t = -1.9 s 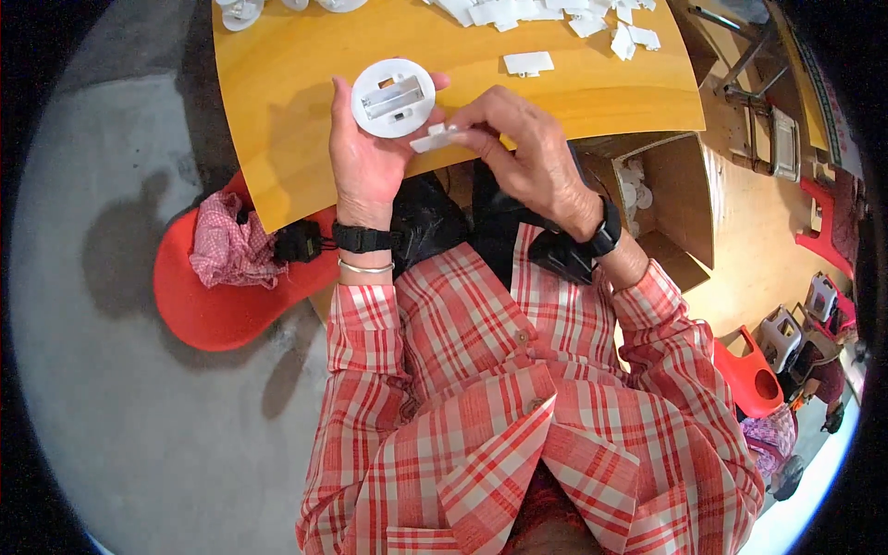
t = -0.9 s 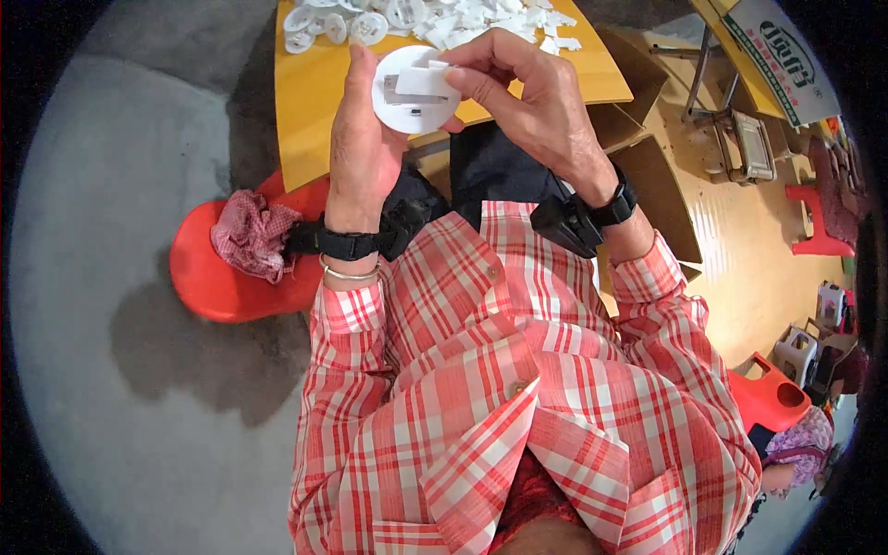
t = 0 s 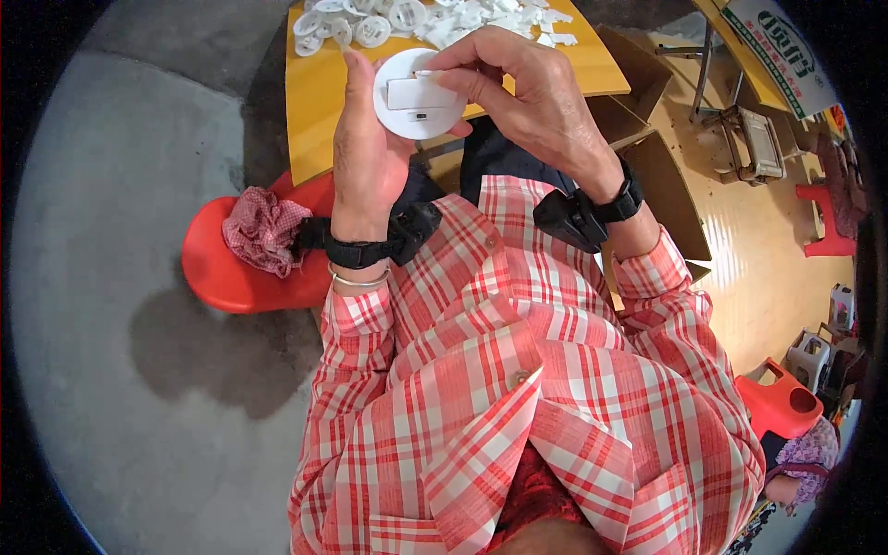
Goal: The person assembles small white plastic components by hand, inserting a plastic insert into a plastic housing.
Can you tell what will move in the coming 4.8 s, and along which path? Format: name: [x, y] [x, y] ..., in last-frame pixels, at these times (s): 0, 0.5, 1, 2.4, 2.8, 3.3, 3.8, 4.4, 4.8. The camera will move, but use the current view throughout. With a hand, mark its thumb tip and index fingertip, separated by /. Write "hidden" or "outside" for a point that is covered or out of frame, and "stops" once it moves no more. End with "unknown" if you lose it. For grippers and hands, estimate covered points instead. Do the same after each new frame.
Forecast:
round white plastic housing: [419, 94] [415, 98] [424, 86] [416, 74] [432, 76] [442, 83] [458, 100] [635, 191] hidden
small white rectangular cover: [420, 93] [416, 97] [428, 85] [420, 74] [438, 75] [442, 82] [460, 101] [635, 191] hidden
round white plastic housing: [372, 31] [372, 31] [372, 31] [372, 31] [372, 31] [372, 31] [372, 31] [372, 31] [348, 36]
left hand: [335, 57]/[425, 53] [338, 62]/[419, 60] [383, 58]/[432, 54] [404, 50]/[410, 43] [427, 54]/[422, 40] [422, 56]/[434, 50] [458, 82]/[460, 73] [379, 69]/[370, 65] [365, 53]/[352, 24]
right hand: [449, 80]/[440, 63] [453, 89]/[443, 73] [469, 99]/[445, 70] [454, 88]/[466, 71] [453, 76]/[471, 58] [463, 77]/[467, 69] [478, 100]/[483, 91] [643, 198]/[642, 201] [609, 236]/[608, 245]

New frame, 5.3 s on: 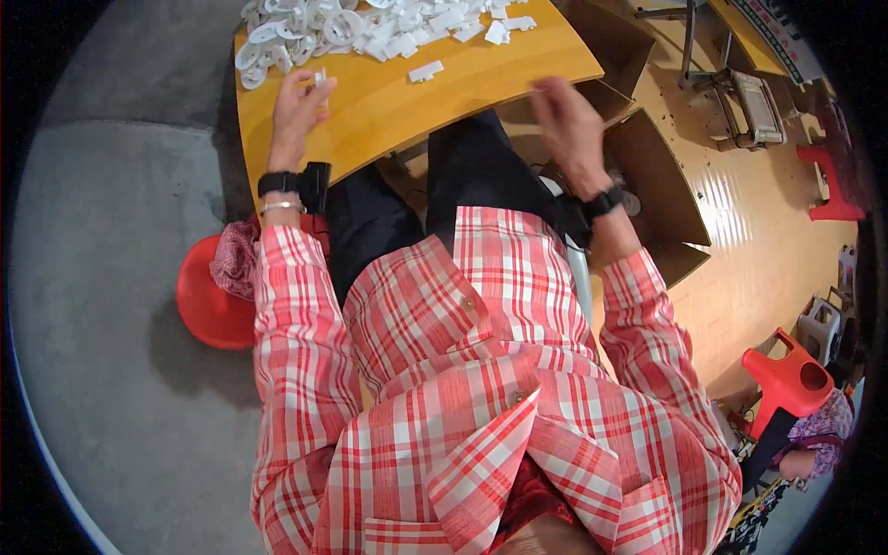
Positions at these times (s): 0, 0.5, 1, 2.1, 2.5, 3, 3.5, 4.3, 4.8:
round white plastic housing: [318, 83] [276, 129] [275, 172] [316, 164] [307, 159] [304, 180] [310, 189] [313, 197] [294, 190]
small white rectangular cover: [426, 71] [428, 59] [427, 64] [426, 64] [397, 80] [339, 146] [337, 169] [333, 169] [334, 155]
left hand: [329, 89]/[316, 83] [245, 137]/[300, 99] [253, 158]/[317, 114] [337, 161]/[334, 141] [343, 162]/[329, 136] [356, 182]/[337, 132] [366, 188]/[345, 136] [332, 183]/[331, 131] [321, 162]/[323, 126]
right hand: [534, 98]/[538, 87] [419, 88]/[422, 67] [428, 79]/[436, 69] [433, 78]/[448, 59] [414, 74]/[414, 67] [361, 115]/[355, 104] [359, 136]/[356, 122] [355, 136]/[350, 123] [378, 146]/[344, 133]

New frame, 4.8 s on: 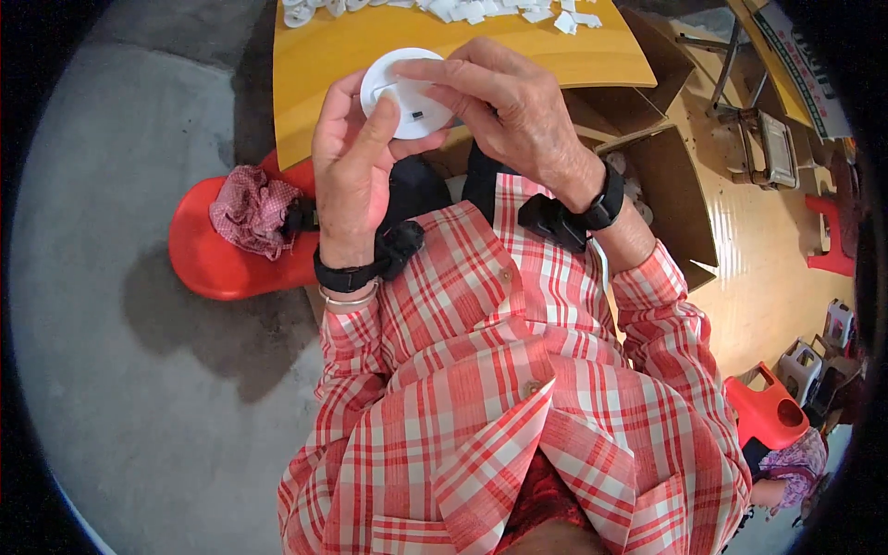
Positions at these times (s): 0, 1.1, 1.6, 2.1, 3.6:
round white plastic housing: [408, 93] [413, 86] [408, 101] [426, 100] [652, 223]
small white rectangular cover: [408, 93] [416, 86] [413, 101] [429, 100] [652, 223]
left hand: [384, 100]/[388, 68] [390, 81]/[393, 61] [399, 80]/[395, 67] [415, 83]/[422, 70] [298, 49]/[297, 52]
right hand: [444, 99]/[416, 76] [446, 98]/[439, 48] [431, 106]/[436, 83] [447, 103]/[445, 79] [652, 223]/[649, 229]

